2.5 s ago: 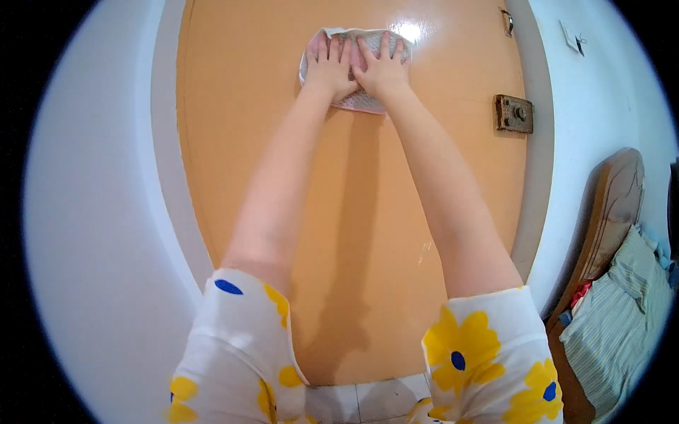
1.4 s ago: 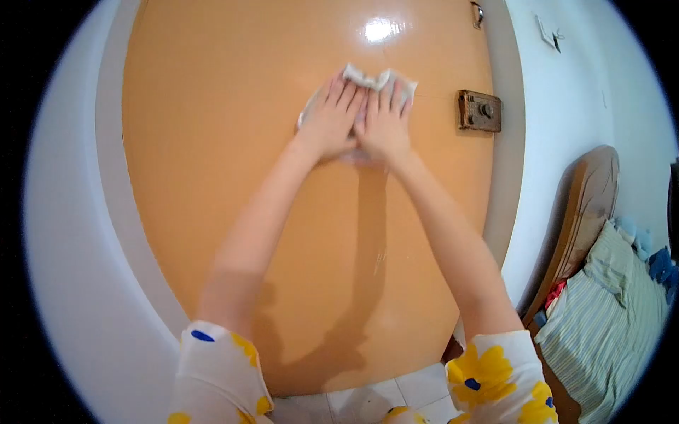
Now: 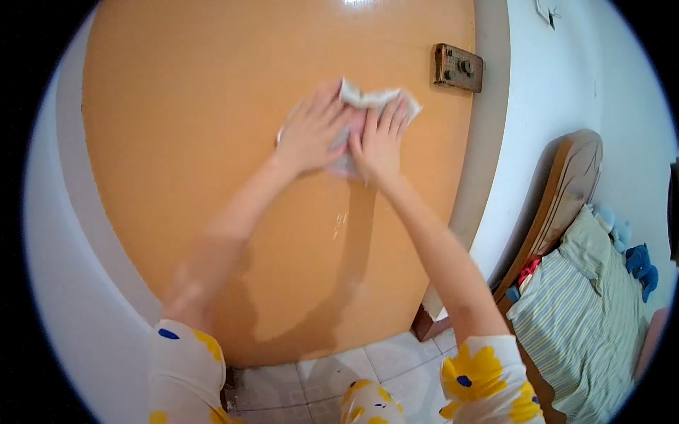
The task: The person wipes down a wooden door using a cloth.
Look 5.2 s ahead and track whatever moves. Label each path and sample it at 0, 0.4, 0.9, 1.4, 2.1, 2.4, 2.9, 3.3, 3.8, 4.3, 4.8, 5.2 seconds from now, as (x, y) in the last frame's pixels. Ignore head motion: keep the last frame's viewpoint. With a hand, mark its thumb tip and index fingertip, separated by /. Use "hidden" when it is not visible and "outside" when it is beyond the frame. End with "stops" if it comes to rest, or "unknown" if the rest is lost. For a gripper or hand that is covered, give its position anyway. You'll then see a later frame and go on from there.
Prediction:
pink and white cleaning cloth: (350, 126) (381, 36) (402, 166) (438, 115) (417, 228) (386, 269) (333, 130) (344, 244) (293, 225) (255, 110) (221, 203) (221, 247)
left hand: (342, 143)/(353, 104) (383, 48)/(381, 14) (399, 187)/(412, 154) (434, 129)/(449, 101) (406, 247)/(423, 219) (374, 281)/(389, 260) (325, 140)/(329, 94) (336, 266)/(341, 239) (284, 246)/(276, 220) (241, 91)/(233, 50) (223, 220)/(202, 196) (233, 270)/(215, 247)
right hand: (352, 131)/(375, 100) (383, 30)/(408, 10) (406, 175)/(430, 155) (441, 109)/(461, 99) (416, 234)/(434, 215) (383, 274)/(401, 253) (343, 113)/(372, 84) (347, 253)/(369, 229) (290, 222)/(310, 200) (239, 68)/(259, 32) (213, 204)/(217, 170) (228, 260)/(217, 233)

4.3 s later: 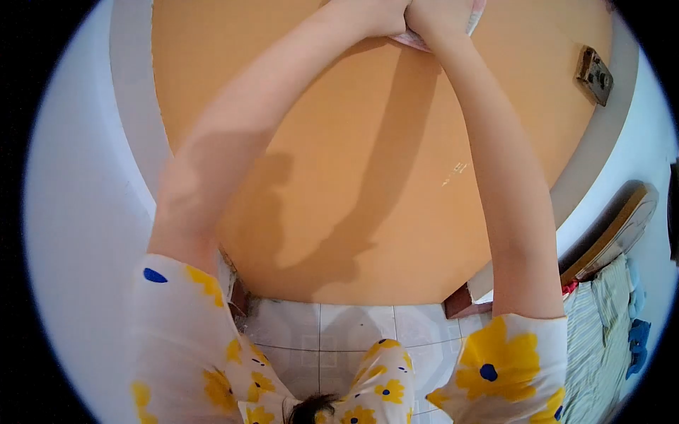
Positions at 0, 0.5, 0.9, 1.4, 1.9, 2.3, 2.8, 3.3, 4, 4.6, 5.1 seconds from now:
pink and white cleaning cloth: (414, 19) (335, 107) (306, 160) outside (251, 168) (214, 22) (229, 118) (258, 228) (303, 210) (268, 232) (277, 254)
left hand: outside (327, 127)/(311, 91) (310, 190)/(297, 158) outside (267, 195)/(234, 176) (220, 33)/(200, 7) (240, 158)/(211, 131) (279, 244)/(250, 235) (334, 226)/(299, 211) (290, 244)/(260, 239) (311, 255)/(279, 259)
right hand: outside (323, 105)/(344, 67) (309, 177)/(307, 143) outside (248, 181)/(219, 164) (202, 17)/outside (215, 130)/(202, 105) (253, 238)/(239, 225) (308, 217)/(288, 199) (265, 241)/(249, 227) (273, 264)/(259, 253)

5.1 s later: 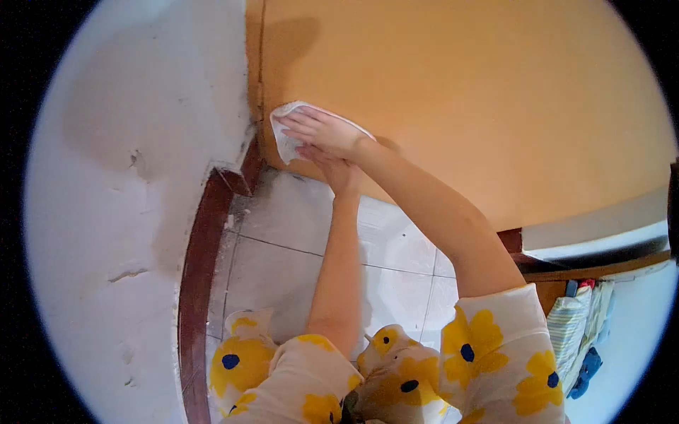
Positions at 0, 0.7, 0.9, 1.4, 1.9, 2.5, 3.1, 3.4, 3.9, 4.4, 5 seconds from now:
pink and white cleaning cloth: (313, 132) (467, 165) (421, 114) (361, 85) (464, 181) (342, 149) (467, 194) (520, 190) (564, 146) (481, 195) (625, 140)
left hand: (359, 144)/(310, 140) (493, 185)/(461, 169) (461, 129)/(412, 121) (398, 86)/(348, 76) unknown
right hand: (306, 148)/(287, 128) (474, 177)/(452, 162) (428, 127)/(399, 101) (363, 102)/(334, 69) (454, 196)/(440, 180) (331, 166)/(314, 143) (468, 207)/(463, 190) (526, 207)/(542, 189) (578, 161)/(592, 156) (484, 197)/(495, 195) (639, 152)/(651, 152)

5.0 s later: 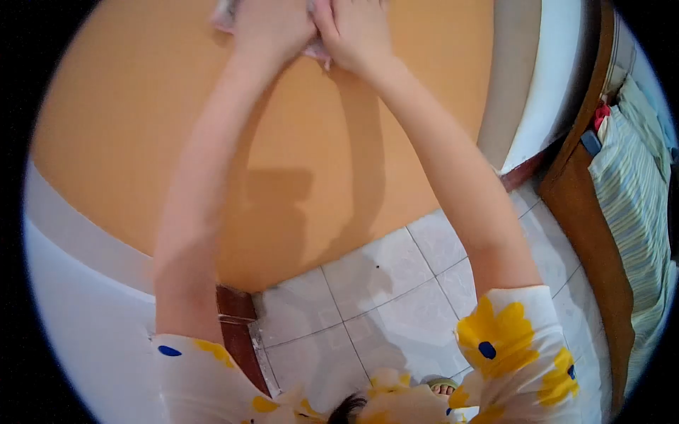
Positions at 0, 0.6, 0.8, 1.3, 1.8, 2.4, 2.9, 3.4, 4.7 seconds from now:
pink and white cleaning cloth: (297, 19) (373, 171) (388, 16) (447, 18) (442, 107) (458, 121) (428, 193) (338, 233) (286, 253)
left hand: outside (381, 177)/(382, 151) (383, 33)/outside (446, 37)/(453, 4) (430, 112)/(444, 88) (457, 128)/(467, 110) (426, 201)/(441, 188) (341, 243)/(355, 223) (285, 268)/(296, 246)
right hand: outside (378, 176)/(394, 154) (396, 16)/outside (453, 27)/(472, 9) (451, 105)/(470, 79) (459, 129)/(472, 113) (423, 190)/(440, 179) (333, 240)/(338, 226) (287, 252)/(301, 240)

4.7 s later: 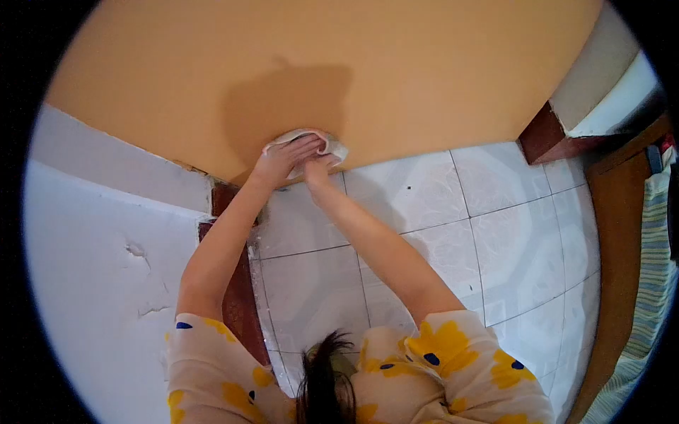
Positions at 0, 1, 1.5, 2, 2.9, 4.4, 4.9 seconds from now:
pink and white cleaning cloth: (307, 152) (373, 116) outside hidden hidden hidden hidden
left hand: (302, 168)/(321, 144) (358, 129)/(377, 105) (262, 22)/outside unknown
right hand: (308, 151)/(327, 140) (388, 108)/(420, 105) (275, 3)/outside unknown

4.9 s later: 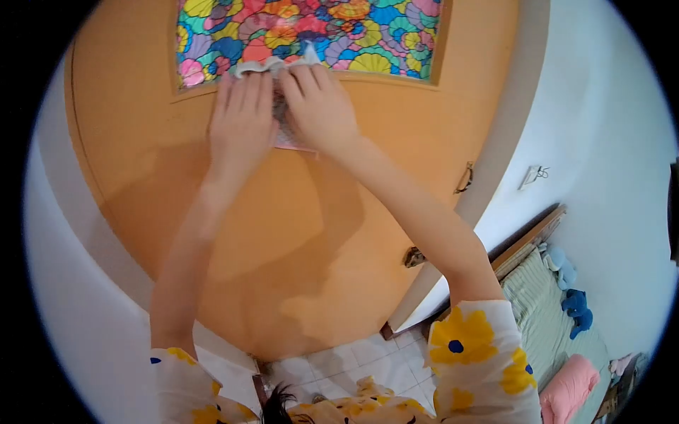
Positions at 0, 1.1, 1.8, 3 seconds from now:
pink and white cleaning cloth: (279, 103) (449, 9) outside (110, 170)
left hand: (270, 115)/(268, 74) (441, 21)/outside unknown
right hand: (289, 100)/(285, 76) (444, 7)/outside unknown

